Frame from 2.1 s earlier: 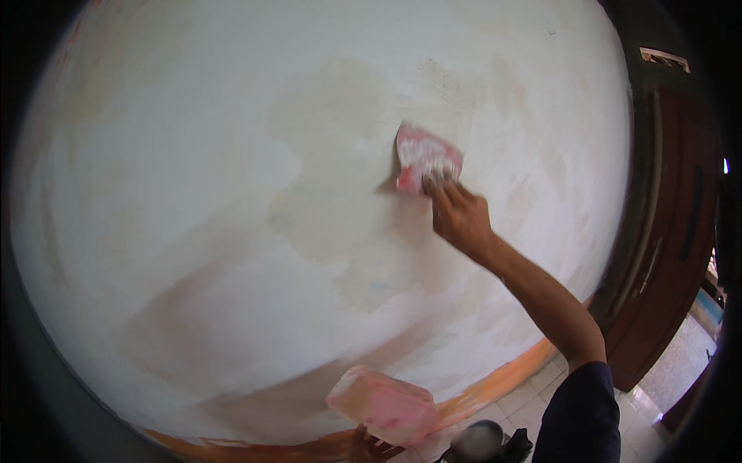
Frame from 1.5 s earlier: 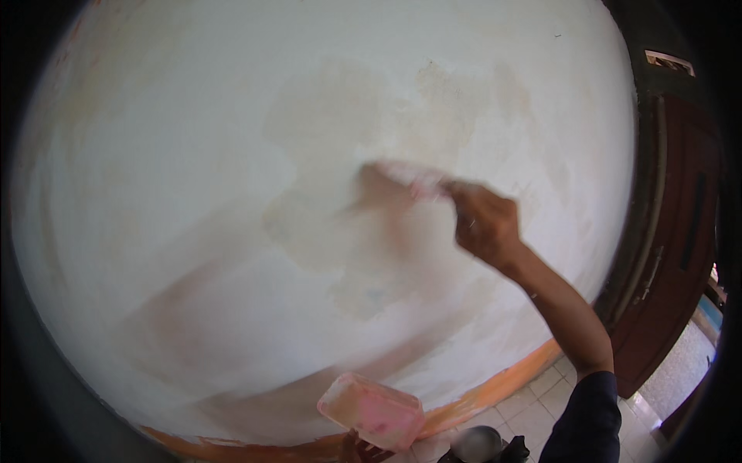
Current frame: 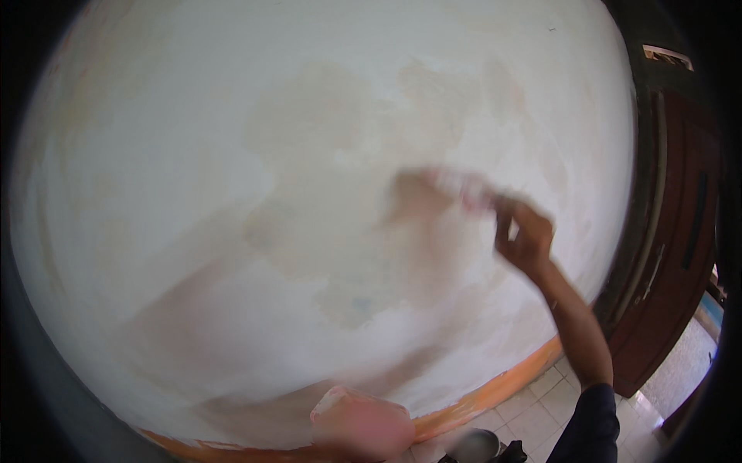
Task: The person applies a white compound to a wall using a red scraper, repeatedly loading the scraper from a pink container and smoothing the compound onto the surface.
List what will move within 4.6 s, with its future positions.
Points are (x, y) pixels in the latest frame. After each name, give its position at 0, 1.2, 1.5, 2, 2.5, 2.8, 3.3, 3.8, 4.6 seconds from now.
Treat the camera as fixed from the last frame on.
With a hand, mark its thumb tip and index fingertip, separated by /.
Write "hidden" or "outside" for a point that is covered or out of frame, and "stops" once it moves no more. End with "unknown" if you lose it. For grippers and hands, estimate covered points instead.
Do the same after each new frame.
red scraper: (461, 189) (490, 334) (435, 396) (380, 428) (365, 441) (388, 432) (406, 407) (406, 278) (333, 49)
pink plastic container: (363, 424) (369, 427) (374, 431) (368, 435) (383, 444) (382, 446) (386, 437) (373, 455) (355, 448)
left hand: (344, 436)/(362, 430) (340, 446)/(359, 438) (361, 453)/(358, 434) outside/(356, 438) outside/(360, 445) outside/(358, 447) (362, 456)/(369, 445) outside/(356, 461) outside/(347, 459)
right hand: (501, 203)/(494, 198) (501, 357)/(501, 352) (466, 395)/(464, 393) (395, 438)/(392, 425) (383, 450)/(379, 436) (409, 429)/(408, 424) (429, 405)/(429, 403) (456, 302)/(452, 294) (412, 90)/(375, 65)

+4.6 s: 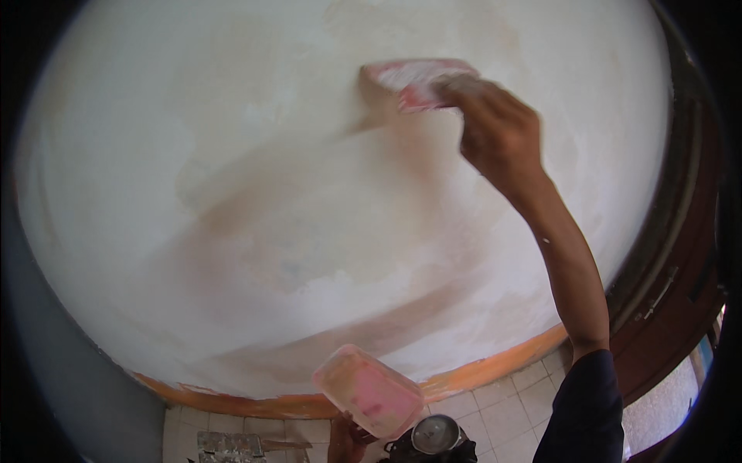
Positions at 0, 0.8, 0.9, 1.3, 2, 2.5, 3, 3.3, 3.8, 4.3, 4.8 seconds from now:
red scraper: (417, 83) (429, 237) (433, 247) (422, 161) (453, 241) (470, 114) (483, 80) (446, 268) (439, 349) (425, 396) (429, 394)
pink plastic container: (370, 391) (366, 397) (361, 400) (366, 392) (373, 392) (379, 395) (383, 390) (381, 393) (390, 376) (426, 394) (424, 396)
left hand: (343, 411)/(360, 400) (345, 418)/(356, 405) (343, 419)/(354, 406) (343, 414)/(357, 403) (350, 414)/(364, 403) (360, 414)/(370, 404) (362, 412)/(373, 402) (360, 410)/(371, 400) (389, 405)/(377, 383) (428, 424)/(402, 398) (421, 421)/(400, 401)
right hand: (472, 128)/(450, 109) (449, 267)/(438, 253) (467, 268)/(450, 254) (456, 200)/(439, 183) (468, 274)/(459, 261) (501, 163)/(483, 144) (508, 136)/(496, 114) (461, 294)/(451, 283) (469, 352)/(466, 337) (442, 401)/(439, 387) (452, 393)/(446, 384)

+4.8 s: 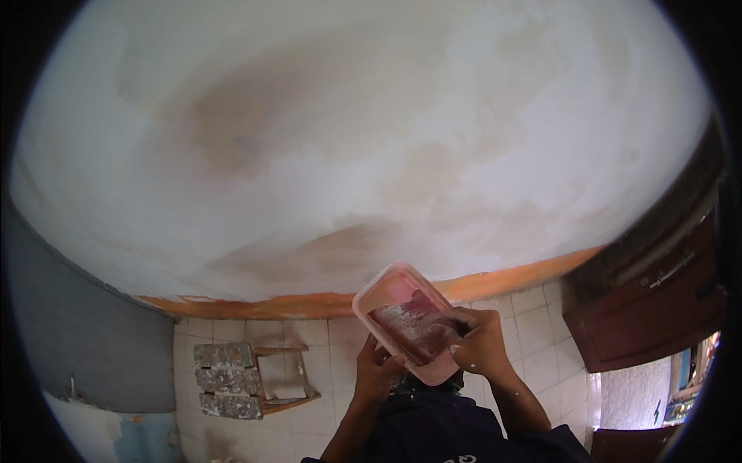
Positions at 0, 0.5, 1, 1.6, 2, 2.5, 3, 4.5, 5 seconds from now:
red scraper: (414, 326) (460, 267) (496, 8) (473, 83) (491, 29) (477, 67) (492, 38) (444, 187) (361, 325)
pink plastic container: (412, 322) (403, 312) (394, 297) (376, 299) (368, 296) (367, 297) (367, 300) (364, 302) (378, 292)
left hand: (403, 354)/(386, 323) (380, 331)/(387, 313) (361, 320)/(379, 306) (350, 326)/(366, 309) (341, 321)/(357, 306) (341, 323)/(352, 307) (347, 327)/(355, 311) (344, 330)/(347, 312) (369, 335)/(351, 310)
right hand: (441, 330)/(435, 318) (491, 267)/(485, 250) (514, 69)/(505, 49) (496, 121)/(480, 109) (508, 93)/(496, 69) (492, 125)/(479, 107) (535, 53)/(536, 39) (463, 224)/(459, 209) (377, 344)/(380, 326)

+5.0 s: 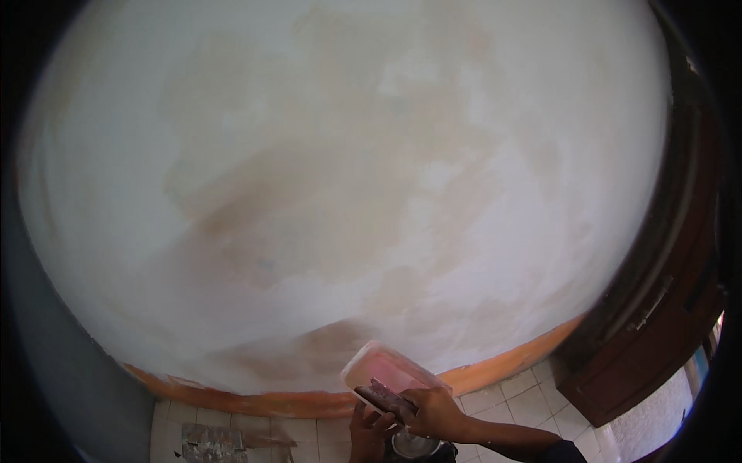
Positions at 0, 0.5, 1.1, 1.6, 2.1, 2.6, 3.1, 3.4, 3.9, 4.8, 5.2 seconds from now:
red scraper: (386, 399) (386, 422) (526, 165) (446, 172) (448, 153) (447, 155) (441, 196) (455, 347) (439, 390) (428, 407) (454, 383)
pink plastic container: (392, 379) (387, 399) (394, 399) (380, 404) (379, 405) (378, 402) (374, 401) (399, 394) (408, 408) (423, 410) (421, 408)
left hand: (388, 412)/(368, 395) (387, 429)/(368, 413) (380, 427)/(377, 412) (372, 429)/(367, 413) (369, 432)/(365, 415) (368, 428)/(364, 413) (366, 425)/(360, 408) (399, 423)/(381, 401) (425, 438)/(397, 412) (429, 437)/(402, 415) (417, 432)/(401, 414)
right hand: (401, 412)/(401, 399) (401, 428)/(402, 419) (557, 177)/(552, 174) (491, 180)/(484, 172) (498, 156)/(489, 153) (489, 171)/(479, 169) (475, 213)/(466, 207) (487, 350)/(483, 340) (456, 398)/(451, 386) (449, 408)/(447, 401) (476, 370)/(471, 371)

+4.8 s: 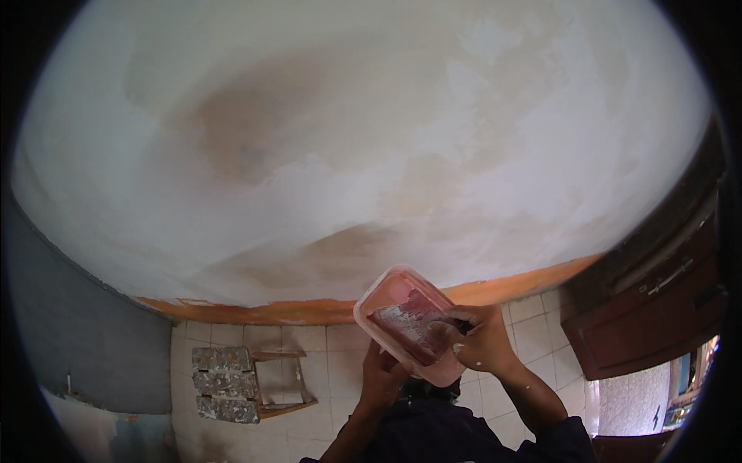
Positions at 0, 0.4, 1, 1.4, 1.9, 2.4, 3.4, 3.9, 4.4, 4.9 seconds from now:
red scraper: (414, 324) (449, 299) outside outside hidden (443, 278) (439, 318) (416, 329) (404, 342) (418, 330)
pink plastic container: (412, 324) (410, 321) (400, 305) (387, 307) (394, 305) (410, 315) (396, 313) (396, 317) (407, 324) (393, 316)
left hand: (412, 361)/(388, 326) (400, 351)/(388, 325) (377, 331)/(383, 317) (367, 334)/(376, 322) (367, 334)/(381, 322) (403, 341)/(388, 306) (397, 359)/(386, 318) (392, 363)/(382, 323) (401, 368)/(386, 324) (391, 364)/(382, 321)
right hand: (438, 330)/(438, 320) (477, 288)/(472, 288) (634, 16)/(628, 8) (466, 1)/outside unknown

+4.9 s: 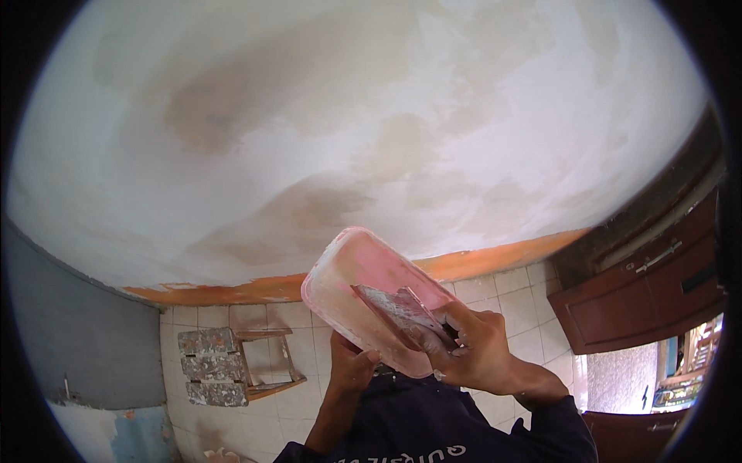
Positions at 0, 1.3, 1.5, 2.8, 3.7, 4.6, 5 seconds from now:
red scraper: (403, 318) (387, 333) (398, 322) (374, 331) (389, 328) (375, 327) (383, 320)
left hand: (376, 355)/(365, 306) (374, 361)/(360, 314) (367, 362)/(355, 314) stops
right hand: (426, 335)/(431, 316) (413, 344)/(408, 328) (423, 348)/(428, 323) (400, 346)/(401, 335) (402, 345)/(401, 330) (395, 342)/(399, 331) (398, 335)/(402, 324)

